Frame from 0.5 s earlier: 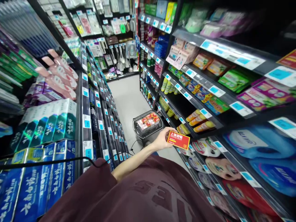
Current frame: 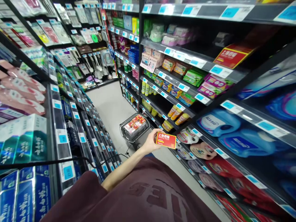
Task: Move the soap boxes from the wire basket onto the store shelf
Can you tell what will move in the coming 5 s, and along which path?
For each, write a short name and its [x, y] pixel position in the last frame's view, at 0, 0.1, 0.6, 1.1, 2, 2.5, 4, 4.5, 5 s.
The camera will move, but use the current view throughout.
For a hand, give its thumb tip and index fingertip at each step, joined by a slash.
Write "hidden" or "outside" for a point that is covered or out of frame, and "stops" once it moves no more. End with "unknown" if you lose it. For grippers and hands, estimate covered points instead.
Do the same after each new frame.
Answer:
left hand: [161, 146]/[162, 133] [162, 146]/[162, 132] [161, 143]/[163, 131] [165, 144]/[167, 131] [166, 135]/[170, 132] [162, 130]/[172, 134] [164, 131]/[175, 136] [165, 131]/[174, 135] [171, 140]/[171, 133]

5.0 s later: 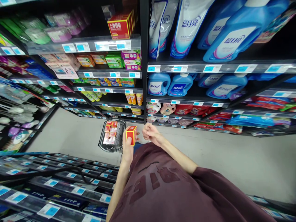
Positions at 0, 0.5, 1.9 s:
left hand: [131, 135]/[130, 127] [141, 137]/[125, 127] [141, 138]/[125, 126]
right hand: [146, 134]/[147, 130] [139, 134]/[136, 127] [142, 128]/[139, 128]

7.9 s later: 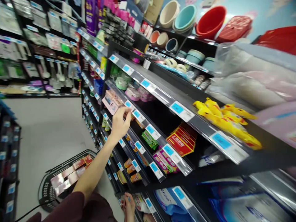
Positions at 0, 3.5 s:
left hand: [130, 112]/[132, 110] [81, 187]/[76, 186]

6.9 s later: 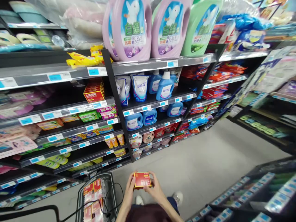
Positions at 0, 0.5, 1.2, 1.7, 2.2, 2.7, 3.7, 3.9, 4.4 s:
red and yellow soap box: [143, 180] [156, 178] [143, 186] [142, 187] [142, 185] [154, 190] [155, 188] [156, 186] [155, 183]
left hand: [134, 175]/[136, 171] [150, 184]/[148, 172] [132, 187]/[136, 178] [131, 187]/[137, 181] [145, 199]/[137, 178] [160, 201]/[154, 178] [154, 199]/[149, 182] [155, 196]/[149, 180] [153, 192]/[146, 178]
right hand: [144, 184]/[146, 170] [157, 188]/[159, 173] [148, 198]/[149, 180] [147, 198]/[148, 180] [146, 197]/[145, 176] [156, 191]/[152, 173] [161, 178]/[150, 182] [161, 176]/[150, 181] [160, 174]/[149, 181]

